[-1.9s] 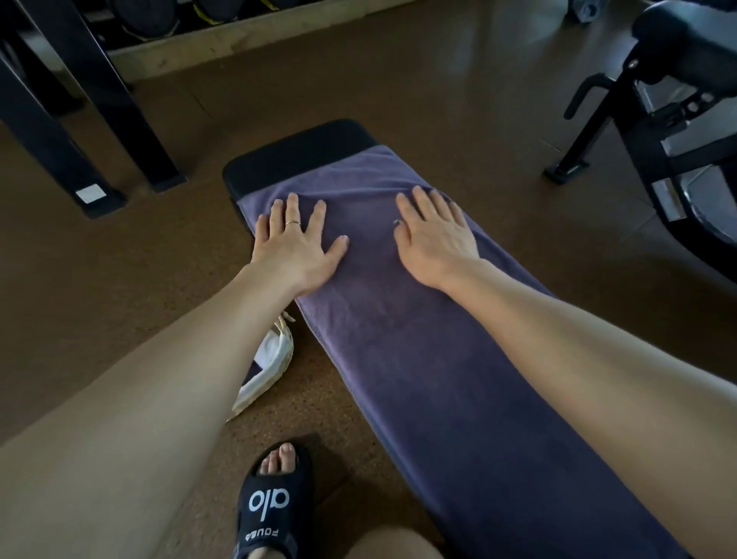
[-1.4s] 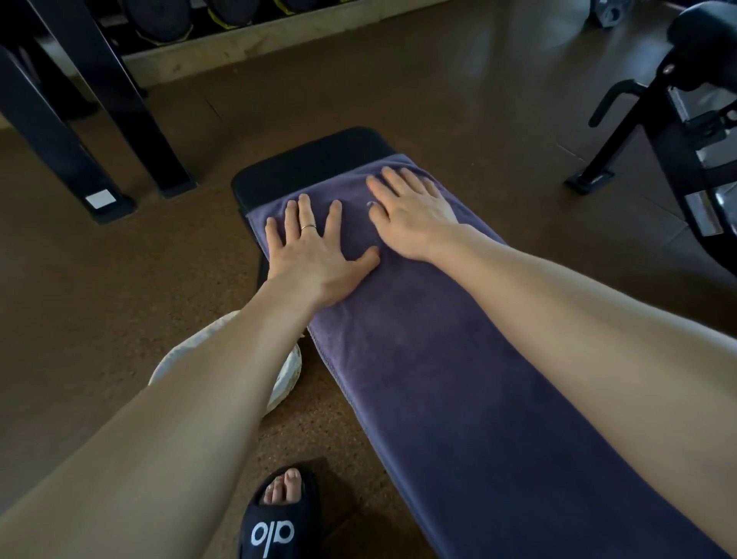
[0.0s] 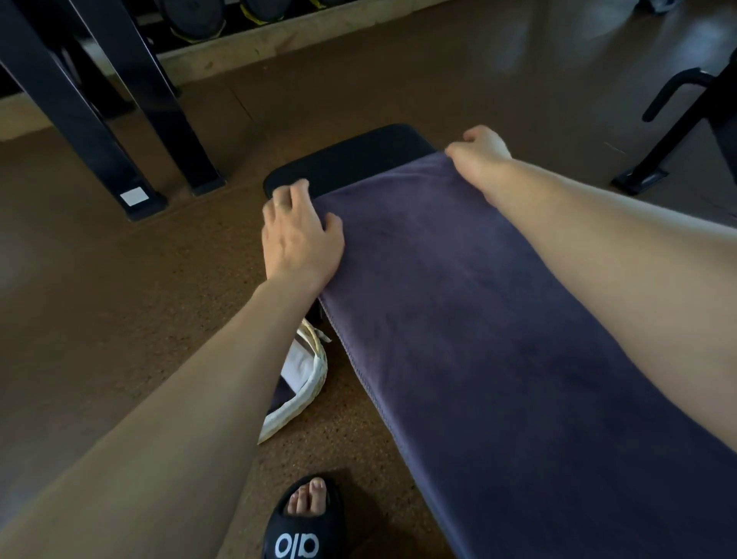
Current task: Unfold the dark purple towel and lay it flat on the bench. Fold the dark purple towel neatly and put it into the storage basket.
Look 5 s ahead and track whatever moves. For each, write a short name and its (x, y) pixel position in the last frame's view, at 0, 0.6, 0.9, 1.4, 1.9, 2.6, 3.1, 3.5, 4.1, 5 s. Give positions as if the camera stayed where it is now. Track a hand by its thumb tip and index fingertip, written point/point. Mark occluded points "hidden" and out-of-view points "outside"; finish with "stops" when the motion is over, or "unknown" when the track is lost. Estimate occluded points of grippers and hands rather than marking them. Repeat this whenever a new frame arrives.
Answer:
dark purple towel: (484, 369) (480, 370) (505, 374) outside outside outside outside outside (586, 505) (553, 467)
left hand: (329, 211)/(302, 179) (286, 220)/(285, 219) (274, 188)/(287, 188) (542, 443)/(547, 488) outside unknown
right hand: (451, 147)/(464, 136) (459, 146)/(439, 143) (508, 123)/(493, 114) outside outside outside outside outside (640, 309)/(639, 290) (618, 328)/(620, 296)

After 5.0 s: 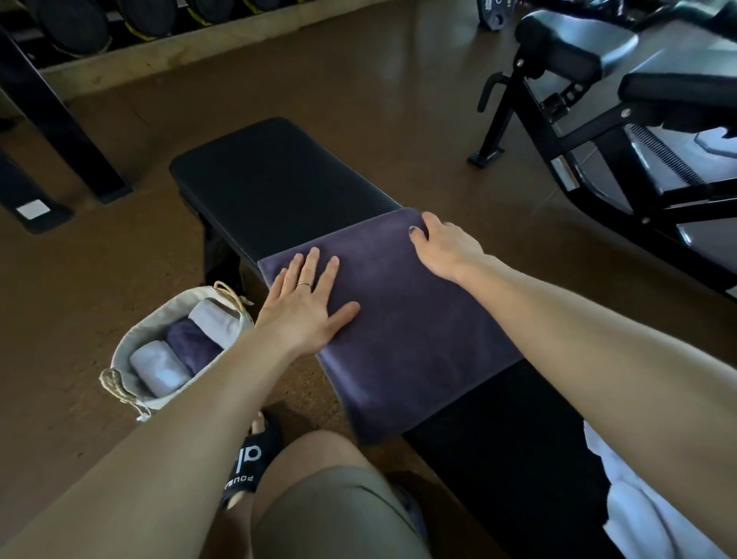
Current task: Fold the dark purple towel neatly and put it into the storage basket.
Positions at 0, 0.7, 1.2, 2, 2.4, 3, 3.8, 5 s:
left hand: (355, 299)/(334, 254) (351, 337)/(298, 300) (364, 370)/(331, 346) (351, 399)/(351, 388) (329, 398)/(331, 395) (334, 399)/(332, 398) (330, 403)/(326, 405) (297, 392)/(299, 386)
right hand: (415, 226)/(423, 212) (434, 312)/(438, 280) (518, 309)/(533, 277) (535, 324)/(531, 317) (520, 330)/(521, 327) (521, 335)/(526, 336) (524, 333)/(522, 338) (519, 339)/(520, 350)

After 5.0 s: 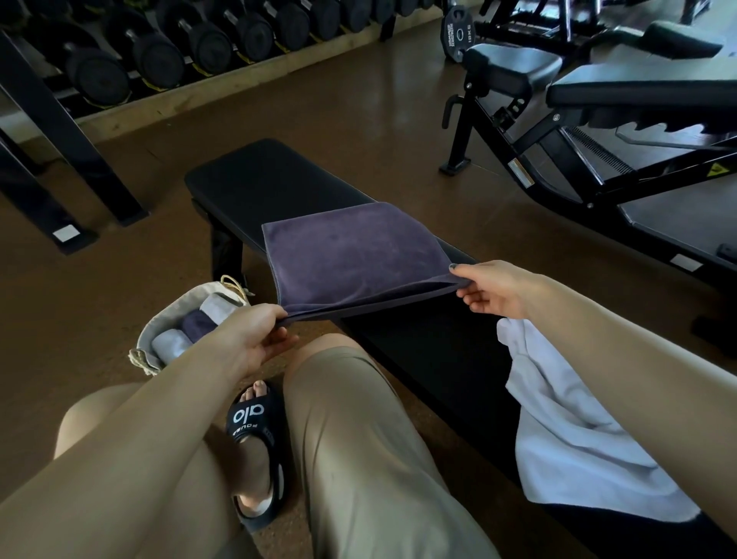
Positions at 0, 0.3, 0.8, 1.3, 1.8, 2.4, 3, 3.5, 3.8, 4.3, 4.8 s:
dark purple towel: (357, 262) (359, 262) (358, 260) (358, 259) (358, 258) (348, 243) (321, 189) (323, 164) (321, 114) (341, 192) (336, 230)
left hand: (284, 315)/(286, 312) (286, 318)/(287, 312) (280, 316)/(287, 305) (292, 305)/(291, 304) (299, 309)/(296, 308) (268, 277)/(267, 281) (179, 119)/(168, 117) (187, 88)/(183, 88) (199, 63)/(196, 65) (211, 119)/(205, 113) (239, 154)/(235, 156)
right hand: (448, 272)/(453, 283) (454, 278)/(454, 283) (453, 282)/(455, 282) (461, 270)/(456, 267) (464, 272)/(459, 267) (445, 241)/(449, 226) (442, 100)/(451, 110) (427, 79)/(433, 82) (432, 56)/(438, 56) (461, 116)/(470, 130) (406, 152)/(409, 160)

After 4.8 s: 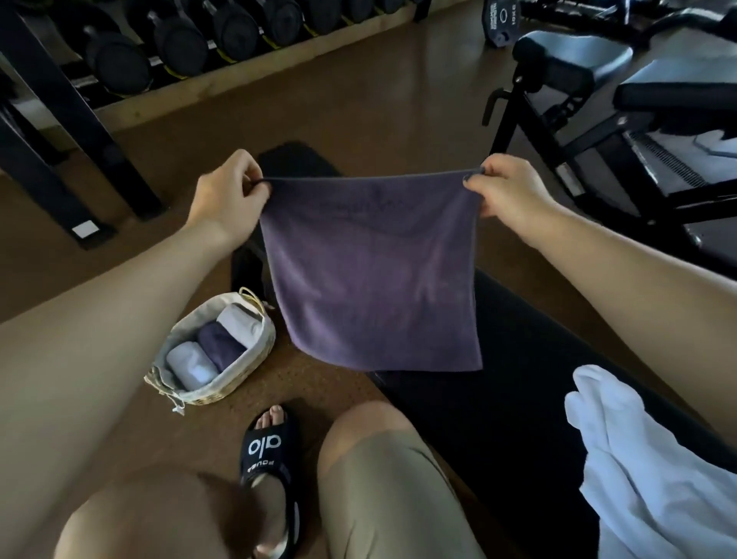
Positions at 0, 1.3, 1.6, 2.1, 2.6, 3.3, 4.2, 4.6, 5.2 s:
dark purple towel: (374, 271) (372, 267) (398, 280) (411, 307) (413, 312) (394, 283) (377, 286) stops
left hand: (264, 179)/(259, 181) (469, 337)/(447, 306) (464, 374)/(450, 358) (456, 429)/(478, 391) (450, 426)/(457, 413) (384, 343)/(387, 344) (287, 297)/(305, 296) (281, 283)/(297, 285) (295, 290)/(295, 290)
right hand: (463, 179)/(467, 189) (466, 231)/(476, 223) (510, 262)/(528, 247) (535, 305)/(542, 273) (539, 284)/(541, 276) (506, 223)/(492, 218) (406, 209)/(406, 211) (400, 203)/(405, 206) (402, 207)/(406, 203)

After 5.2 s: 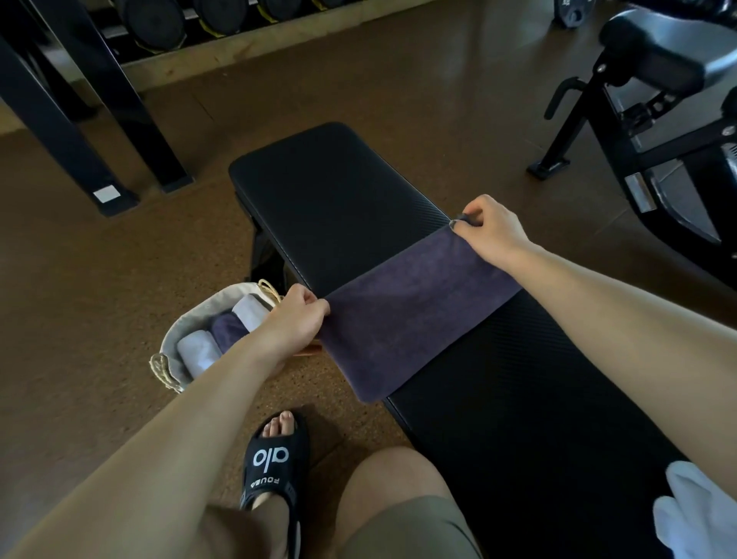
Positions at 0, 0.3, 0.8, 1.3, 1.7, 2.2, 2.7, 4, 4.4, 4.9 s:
dark purple towel: (415, 309) (417, 304) (446, 317) (471, 351) (467, 336) (465, 350) (452, 355) (469, 344) (470, 344) (461, 331)
left hand: (323, 307)/(322, 306) (313, 296)/(314, 292) (367, 235)/(366, 202) (487, 392)/(474, 339) (413, 321)/(405, 284) (390, 302)/(373, 262) (394, 305)/(378, 259) (550, 482)/(523, 420) (541, 448)/(520, 402) (487, 384)/(488, 386)
right hand: (457, 218)/(461, 212) (461, 221)/(461, 222) (549, 310)/(543, 306) (559, 369)/(570, 328) (471, 393)/(483, 343) (413, 311)/(411, 280) (439, 265)/(448, 229) (578, 376)/(570, 361) (568, 355)/(550, 347) (555, 346)/(541, 335)

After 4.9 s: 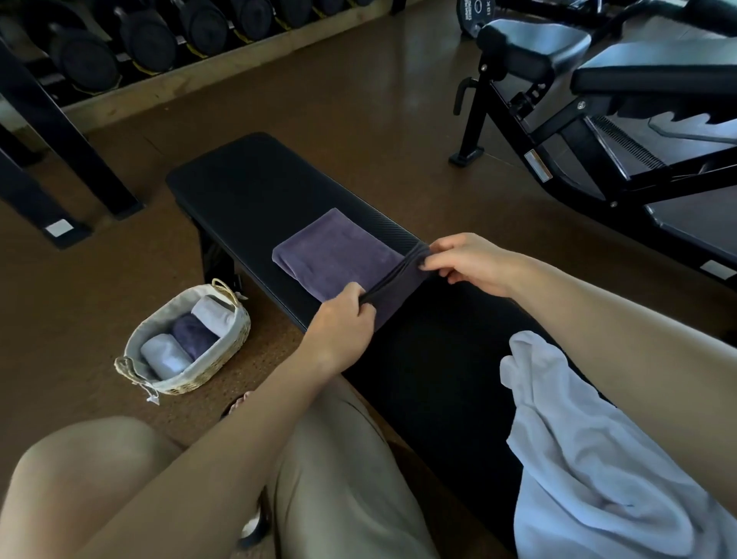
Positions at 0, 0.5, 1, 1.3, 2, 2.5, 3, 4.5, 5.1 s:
dark purple towel: (351, 265) (346, 266) (342, 265) (343, 265) (344, 268) (345, 267) (345, 267) (334, 256) (341, 265)
left hand: (369, 296)/(373, 300) (347, 294)/(347, 297) (349, 295)/(337, 295) (340, 289)/(307, 288) (282, 241)/(288, 240) (290, 247)/(294, 247) (299, 252)/(291, 238) (377, 299)/(368, 292) (374, 317)/(364, 290)
right hand: (424, 267)/(417, 263) (403, 259)/(409, 265) (372, 278)/(367, 257) (362, 277)/(370, 278) (362, 277)/(368, 279) (363, 276)/(369, 279) (363, 277)/(368, 277) (364, 288)/(371, 283) (412, 298)/(386, 268)

